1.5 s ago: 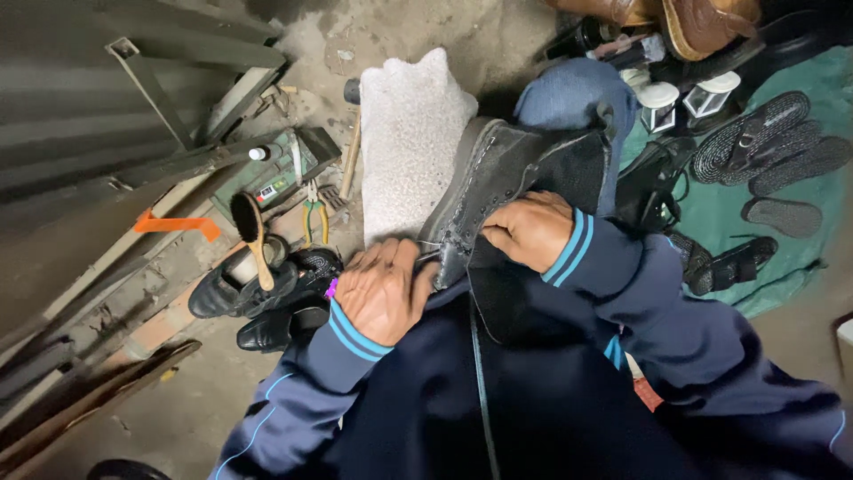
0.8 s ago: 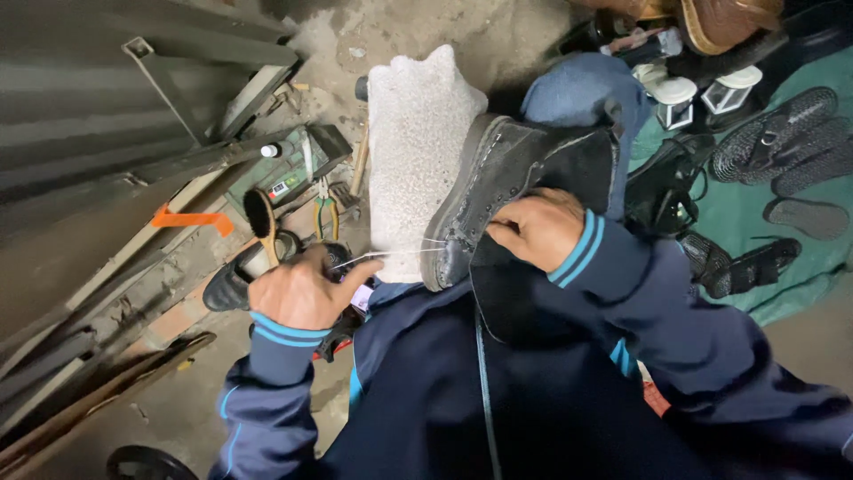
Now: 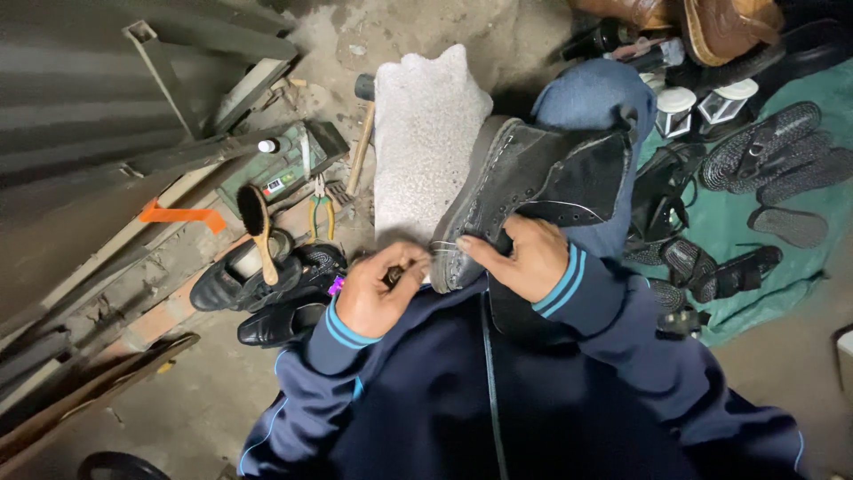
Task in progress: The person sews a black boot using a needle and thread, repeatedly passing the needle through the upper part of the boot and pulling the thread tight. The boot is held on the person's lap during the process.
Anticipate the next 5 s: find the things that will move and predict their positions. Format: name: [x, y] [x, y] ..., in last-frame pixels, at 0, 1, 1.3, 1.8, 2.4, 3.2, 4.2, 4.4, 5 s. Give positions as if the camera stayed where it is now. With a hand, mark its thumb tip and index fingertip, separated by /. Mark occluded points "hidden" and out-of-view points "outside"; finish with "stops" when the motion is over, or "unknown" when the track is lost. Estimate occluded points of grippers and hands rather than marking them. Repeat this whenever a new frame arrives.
black leather boot: [524, 191] [524, 192] [524, 192] [524, 192] [524, 192] [524, 192] [528, 195] [526, 207] [519, 241]
sewing awl needle: [403, 271] [383, 263] [409, 266] [408, 259] [420, 288] [427, 296] [407, 303] [389, 319] [336, 367]
white thread: [440, 247] [526, 225] [529, 224] [532, 219] [541, 212] [525, 224] [440, 281] [428, 300] [375, 347]
left hand: [428, 265]/[429, 261] [405, 252]/[403, 240] [411, 256]/[421, 269] [417, 256]/[421, 252] [429, 294]/[437, 292] [438, 293]/[431, 303] [422, 297]/[407, 310] [411, 314]/[399, 323] [360, 358]/[362, 365]
right hand: [481, 245]/[494, 233] [537, 224]/[535, 224] [546, 225]/[549, 219] [550, 219]/[554, 216] [572, 205]/[572, 204] [541, 212]/[529, 220] [486, 264]/[506, 253] [483, 278]/[492, 259] [454, 317]/[460, 299]

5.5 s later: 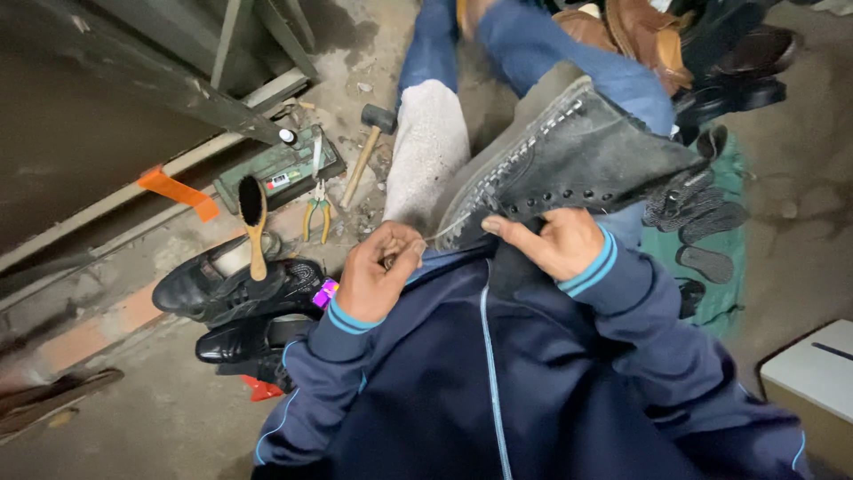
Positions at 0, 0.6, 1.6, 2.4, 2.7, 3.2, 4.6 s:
black leather boot: [560, 167] [539, 120] [516, 130] [515, 145] [520, 146] [521, 134] [524, 141]
sewing awl needle: [396, 256] [408, 189] [453, 178] [453, 194] [454, 185] [438, 178] [452, 171]
white thread: [443, 233] [449, 165] [573, 122] [573, 122] [565, 125] [552, 129] [497, 150]
left hand: [415, 242]/[421, 244] [423, 180]/[428, 188] [442, 196]/[455, 184] [442, 204]/[447, 217] [447, 196]/[466, 179] [429, 183]/[451, 175] [442, 176]/[465, 168]
right hand: [501, 230]/[506, 217] [478, 170]/[497, 177] [485, 188]/[490, 180] [473, 193]/[487, 199] [472, 192]/[479, 196] [574, 167]/[566, 148] [490, 156]/[481, 161]

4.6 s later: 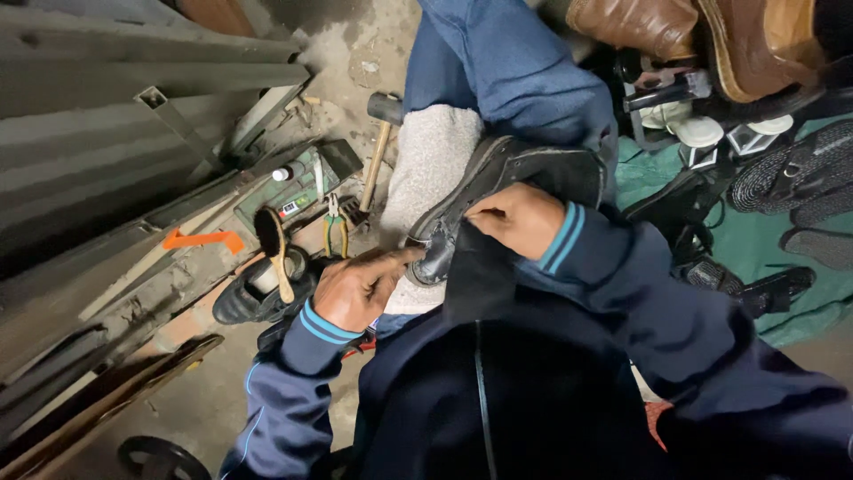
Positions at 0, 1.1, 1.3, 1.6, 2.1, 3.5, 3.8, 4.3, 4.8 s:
sewing awl needle: [407, 259] [417, 256] [413, 259] [406, 255] [378, 267] [364, 262] [341, 280] [343, 297] [341, 351]
white thread: [467, 216] hidden hidden [417, 247] [406, 258] [406, 249] [393, 256] [411, 250] [407, 257]
left hand: [396, 267]/[422, 253] [414, 266]/[426, 253] [418, 268]/[418, 254] [402, 267]/[396, 259] [400, 271]/[355, 289] [377, 264]/[370, 264] [366, 278]/[363, 288] [367, 297]/[361, 309] [357, 359]/[361, 366]
right hand: [467, 209]/[464, 206] [481, 218]/[472, 206] [463, 221]/[459, 213] [465, 219]/[451, 215] [463, 213]/[456, 211] [440, 245]/[470, 228] [449, 240]/[474, 235] [439, 249]/[474, 241] [435, 248]/[474, 239]

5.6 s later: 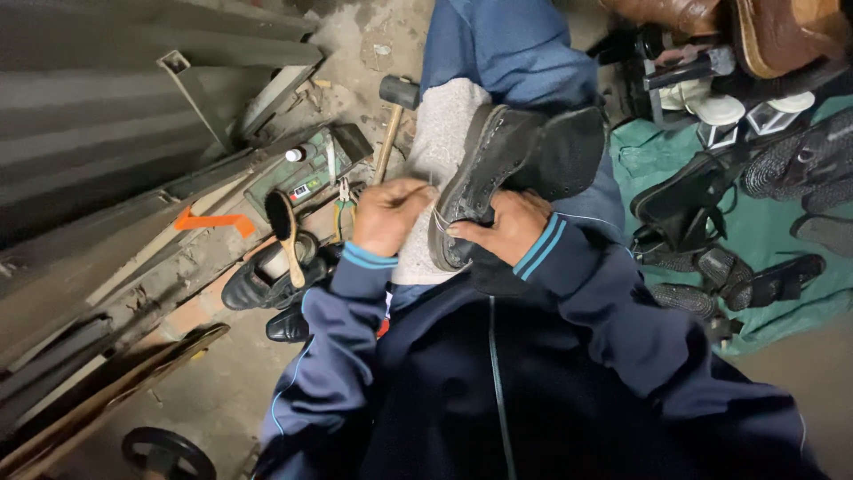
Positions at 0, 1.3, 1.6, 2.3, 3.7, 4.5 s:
sewing awl needle: [405, 200] [354, 265] [386, 228] [424, 212] [436, 254] [423, 275]
white thread: [439, 217] [579, 200] [548, 206] [469, 220] [447, 246] [424, 219]
left hand: [432, 191]/[434, 191] [387, 264]/[382, 272] [420, 225]/[421, 224] [432, 218]/[453, 206] [446, 251]/[440, 255] [418, 298]/[425, 276]
right hand: [454, 223]/[491, 226] [653, 202]/[642, 200] unknown

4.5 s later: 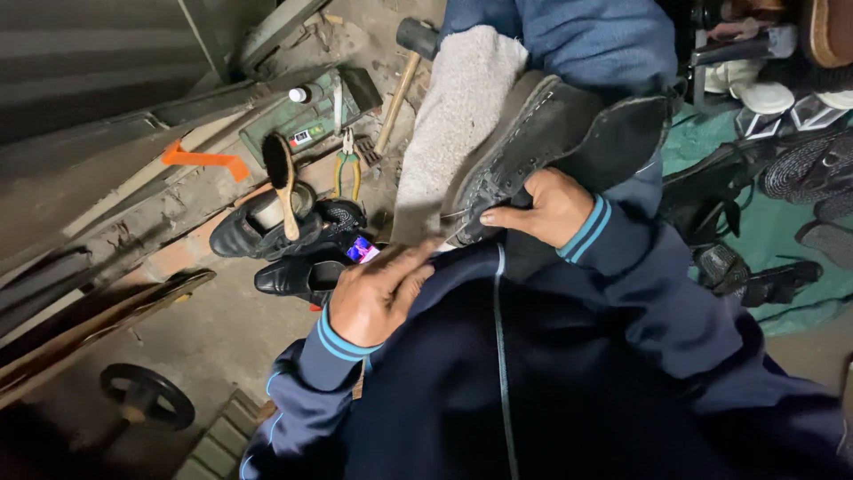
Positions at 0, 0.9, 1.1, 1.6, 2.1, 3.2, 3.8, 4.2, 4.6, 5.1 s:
black leather boot: [549, 153] [561, 147] [558, 148] [553, 152] [550, 150] [518, 160] [526, 166] [527, 172] [541, 164] [531, 164]
sewing awl needle: [437, 243] [433, 211] [436, 210] [435, 207] [439, 197] [411, 179] [415, 196] [419, 204] stops
white thread: [453, 216] [453, 216] [453, 216] [453, 216] [453, 216] [453, 216] [504, 154] [524, 188] [560, 189] [536, 182]
left hand: [429, 266]/[439, 244] [414, 242]/[435, 223] [418, 237]/[435, 224] [422, 231]/[439, 217] [424, 231]/[449, 196] [387, 203]/[423, 174] [382, 221]/[422, 191] [398, 209]/[430, 205] [407, 208]/[439, 199] [409, 212]/[430, 203]
right hand: [503, 219]/[510, 203] [483, 182]/[496, 166] [486, 189]/[501, 185] [483, 194]/[505, 198] [474, 186]/[490, 183] [611, 271]/[599, 255] [509, 168]/[525, 157] [557, 221]/[543, 211] [687, 223]/[705, 219] [556, 185]/[552, 184]

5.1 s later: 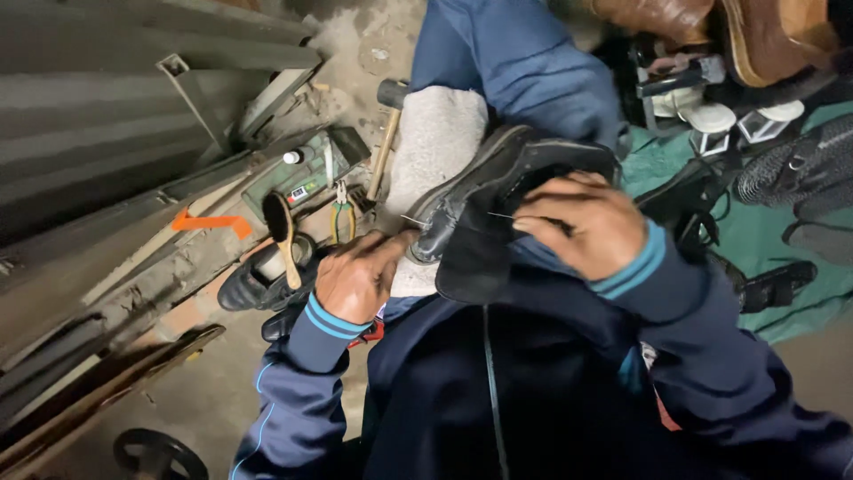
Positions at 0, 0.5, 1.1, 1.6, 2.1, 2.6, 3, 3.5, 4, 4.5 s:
sewing awl needle: [405, 243] [409, 239] [418, 241] [419, 240] [410, 240] [394, 243] [333, 253] [350, 260] [360, 259] [388, 245]
white thread: [504, 216] [488, 197] [426, 226] [424, 226] [418, 224] [410, 232] [385, 235] [425, 235] stops
left hand: [394, 253]/[413, 243] [402, 244]/[402, 250] [409, 242]/[405, 248] [409, 256]/[413, 245] [391, 259]/[394, 241] [416, 239]/[374, 259] [364, 250]/[320, 262] [375, 251]/[361, 267] [388, 252]/[382, 259] [408, 239]/[413, 222]
right hand: [519, 218]/[516, 217] [498, 200]/[494, 190] [437, 227]/[445, 225] [439, 227]/[448, 225] [445, 218]/[467, 194] [443, 215]/[460, 191] [428, 209]/[464, 212] [491, 244]/[501, 212] [500, 223]/[513, 191] [450, 217]/[479, 199]

